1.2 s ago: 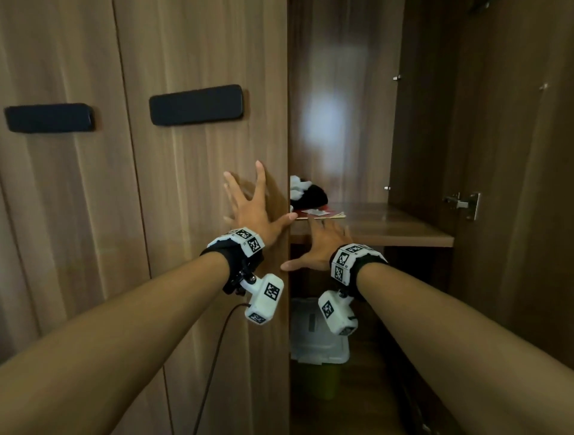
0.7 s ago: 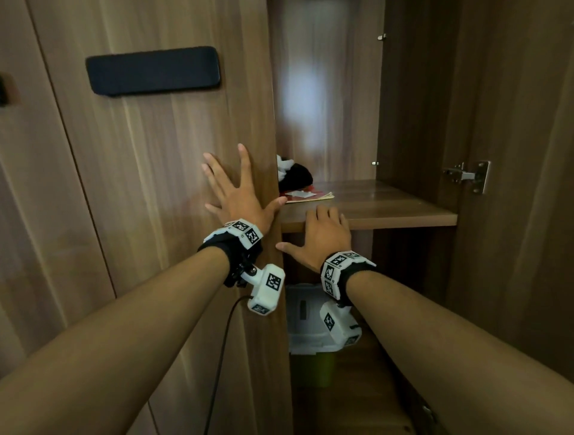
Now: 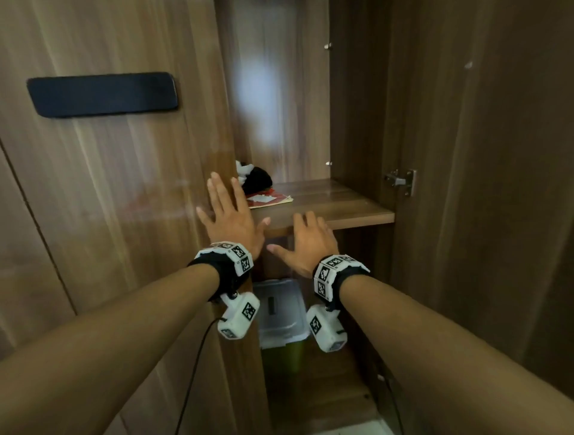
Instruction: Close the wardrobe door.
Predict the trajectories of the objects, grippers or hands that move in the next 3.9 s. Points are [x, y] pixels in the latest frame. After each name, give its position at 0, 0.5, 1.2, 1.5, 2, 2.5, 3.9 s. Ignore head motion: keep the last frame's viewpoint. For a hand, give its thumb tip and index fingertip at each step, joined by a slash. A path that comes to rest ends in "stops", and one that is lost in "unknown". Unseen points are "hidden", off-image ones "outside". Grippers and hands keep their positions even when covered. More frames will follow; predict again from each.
brown wooden wardrobe door: [480, 188] [480, 188] outside [573, 154] [456, 179] [335, 171] [326, 183]
left hand: [267, 216]/[231, 178] [479, 210]/[437, 164] outside outside [431, 323]/[363, 215] [216, 257]/[180, 208] [208, 266]/[193, 202]
right hand: [270, 245]/[295, 222] [546, 237]/[550, 191] outside outside [451, 201]/[465, 149] [251, 217]/[277, 175] [259, 264]/[261, 196]

